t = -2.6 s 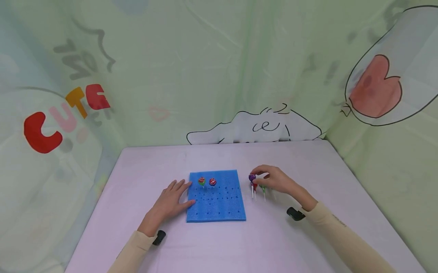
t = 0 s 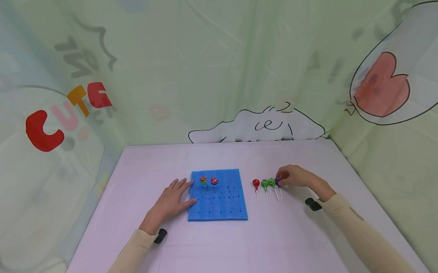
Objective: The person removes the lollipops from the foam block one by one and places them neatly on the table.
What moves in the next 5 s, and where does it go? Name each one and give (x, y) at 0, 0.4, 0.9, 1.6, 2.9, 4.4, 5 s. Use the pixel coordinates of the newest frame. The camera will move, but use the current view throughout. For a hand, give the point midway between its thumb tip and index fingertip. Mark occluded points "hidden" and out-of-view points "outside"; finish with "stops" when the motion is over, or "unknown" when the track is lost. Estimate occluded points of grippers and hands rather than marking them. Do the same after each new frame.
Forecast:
right hand: (286, 182) (286, 180) (283, 178) (275, 176) (238, 182) (224, 182) (224, 180)

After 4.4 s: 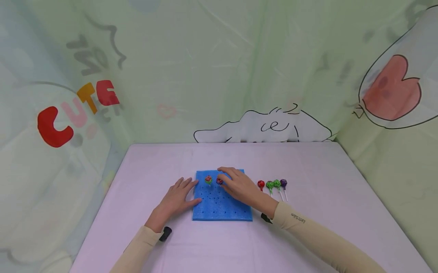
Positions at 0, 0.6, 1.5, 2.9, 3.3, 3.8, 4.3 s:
purple lollipop: (220, 181) (219, 180) (224, 183) (247, 184) (257, 185) (270, 183) (284, 182)
right hand: (229, 182) (229, 181) (233, 181) (257, 182) (267, 182) (280, 181) (293, 180)

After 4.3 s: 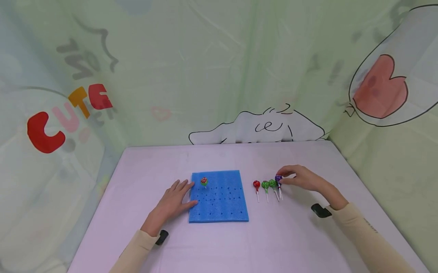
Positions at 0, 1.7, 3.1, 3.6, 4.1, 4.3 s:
right hand: (288, 179) (294, 182) (250, 178) (228, 183) (216, 183) (215, 183)

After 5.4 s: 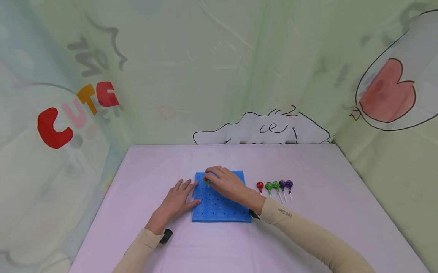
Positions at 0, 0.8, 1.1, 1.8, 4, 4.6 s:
green lollipop: (207, 181) (209, 185) (212, 189) (224, 189) (269, 185) (280, 185)
right hand: (217, 183) (219, 182) (222, 186) (234, 186) (279, 182) (291, 181)

